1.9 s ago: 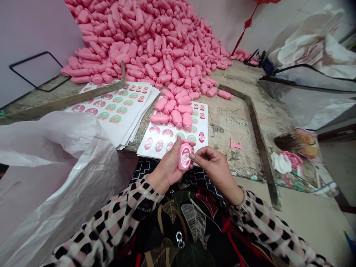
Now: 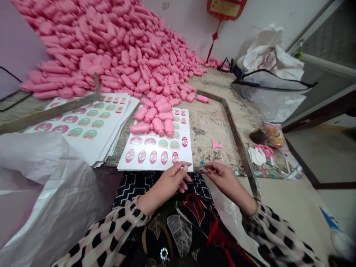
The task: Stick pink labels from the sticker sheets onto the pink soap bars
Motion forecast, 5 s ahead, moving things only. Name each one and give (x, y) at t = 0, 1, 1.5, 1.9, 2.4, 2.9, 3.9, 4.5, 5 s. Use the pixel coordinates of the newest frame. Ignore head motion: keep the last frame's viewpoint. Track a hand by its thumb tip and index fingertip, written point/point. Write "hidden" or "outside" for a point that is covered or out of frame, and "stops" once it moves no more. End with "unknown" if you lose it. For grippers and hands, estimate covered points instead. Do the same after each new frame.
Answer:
pink soap bar: (169, 128) (180, 147) (176, 183) (186, 156) (187, 157) stops
left hand: (189, 167)/(191, 165) (164, 150)/(178, 154) (186, 172)/(195, 182) (186, 161)/(186, 155) (189, 161)/(189, 147) stops
right hand: (206, 170)/(202, 168) (193, 151)/(193, 146) (189, 161)/(183, 156) (193, 138)/(191, 138) stops

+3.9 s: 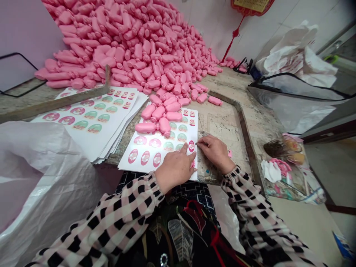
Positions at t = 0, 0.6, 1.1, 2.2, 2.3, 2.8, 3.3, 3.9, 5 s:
pink soap bar: (192, 165) (192, 166) (193, 166) (193, 164) (193, 164) (185, 158) (170, 163) (169, 162) (199, 179)
pink oval label: (191, 146) (191, 146) (191, 146) (191, 147) (191, 146) (200, 141) (172, 162) (172, 161) (199, 180)
left hand: (195, 169)/(196, 154) (195, 169)/(195, 154) (195, 169)/(195, 154) (196, 170)/(198, 155) (197, 170)/(198, 155) (195, 157)/(192, 147) (164, 137)/(186, 145) (163, 136)/(186, 144) (199, 174)/(202, 160)
right hand: (200, 144)/(198, 144) (200, 144)/(198, 145) (199, 146)/(198, 146) (195, 144)/(199, 147) (196, 144)/(198, 147) (205, 142)/(207, 145) (181, 162)/(185, 165) (177, 162)/(181, 164) (205, 169)/(203, 169)

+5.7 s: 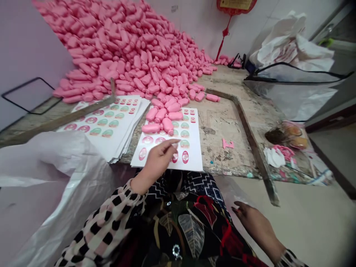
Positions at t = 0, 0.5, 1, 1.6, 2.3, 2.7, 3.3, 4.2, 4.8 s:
pink soap bar: (151, 128) (145, 126) (167, 170) (180, 169) (180, 176) hidden hidden (166, 168) (166, 167)
pink oval label: (185, 156) (185, 156) (185, 156) (185, 156) (185, 156) (185, 156) (184, 157) (170, 165) (168, 167)
left hand: (175, 147)/(178, 141) (153, 133)/(153, 129) (168, 165)/(172, 165) (179, 173)/(184, 164) (178, 177)/(189, 164) (179, 178)/(191, 161) (177, 177)/(190, 159) (161, 149)/(174, 150) (159, 149)/(174, 147)
right hand: (236, 208)/(234, 204) (220, 193)/(216, 192) (174, 158)/(172, 152) (194, 153)/(194, 153) (193, 156)/(193, 157) (192, 157)/(192, 159) (188, 154)/(192, 158) (177, 165)/(180, 166) (173, 168)/(176, 169)

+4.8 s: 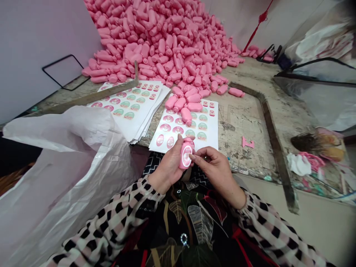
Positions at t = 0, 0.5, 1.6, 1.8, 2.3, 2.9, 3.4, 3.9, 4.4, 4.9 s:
pink soap bar: (186, 154) (187, 157) (208, 170) (240, 184) hidden hidden hidden hidden hidden hidden
pink soap bar: (186, 116) (186, 116) (186, 116) (186, 116) (185, 115) (183, 132) (169, 162) (189, 165) hidden hidden
pink oval label: (187, 155) (187, 160) (207, 174) hidden hidden hidden hidden hidden hidden hidden
small thin metal pick: hidden (200, 161) hidden hidden hidden hidden (203, 146) (197, 143) hidden hidden
left hand: (182, 135)/(194, 137) (181, 138)/(196, 143) (212, 187)/(215, 159) (210, 178)/(217, 162) (183, 125)/(194, 119) (192, 117)/(190, 122) (174, 152)/(175, 150) (183, 168)/(194, 153) (182, 167)/(195, 153) (182, 165)/(194, 153)
right hand: (194, 156)/(195, 158) (194, 162)/(199, 161) (209, 168)/(205, 168) (236, 185)/(237, 182) unknown

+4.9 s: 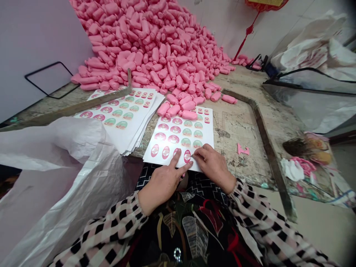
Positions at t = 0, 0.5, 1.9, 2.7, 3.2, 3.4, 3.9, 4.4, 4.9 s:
pink soap bar: hidden hidden hidden hidden (170, 165) (170, 165) (170, 166) (188, 174) (248, 190)
pink oval label: (187, 156) (187, 156) (186, 156) (187, 149) (174, 164) (172, 165) (172, 169) (188, 180) hidden
left hand: (178, 176)/(191, 163) (178, 177)/(191, 164) (178, 176)/(192, 161) (175, 181)/(181, 165) (163, 147)/(175, 147) (164, 147)/(177, 146) (173, 155)/(177, 146) (200, 190)/(187, 149) (212, 197)/(215, 159)
right hand: (196, 156)/(195, 156) (196, 154)/(196, 155) (191, 155)/(196, 158) (192, 148)/(196, 151) (180, 162)/(185, 164) (179, 163)/(183, 165) (180, 164)/(182, 166) (192, 169)/(191, 167) (245, 194)/(243, 188)

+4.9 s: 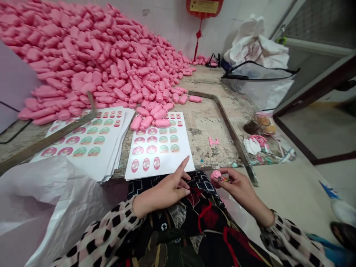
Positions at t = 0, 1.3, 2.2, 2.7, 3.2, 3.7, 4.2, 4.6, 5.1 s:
pink soap bar: (162, 123) (162, 130) (137, 177) (135, 175) (157, 175) (158, 177) (161, 177) (161, 177) (142, 170)
pink oval label: (157, 163) (157, 163) (157, 163) (157, 163) (157, 163) (157, 163) (157, 163) (155, 159) (160, 146)
left hand: (189, 192)/(187, 159) (153, 171)/(155, 160) (146, 177)/(147, 175) (143, 176)/(144, 172) (151, 178)/(157, 164) (152, 180)/(159, 164) (154, 181)/(160, 161) (154, 181)/(160, 161) (145, 170)/(150, 162)
right hand: (216, 180)/(215, 176) (160, 134)/(162, 132) (168, 174)/(156, 167) (163, 174)/(155, 164) (161, 153)/(161, 152) (161, 158)/(163, 158) (161, 157)/(161, 158) (154, 155)/(160, 158) (158, 146)/(164, 148)

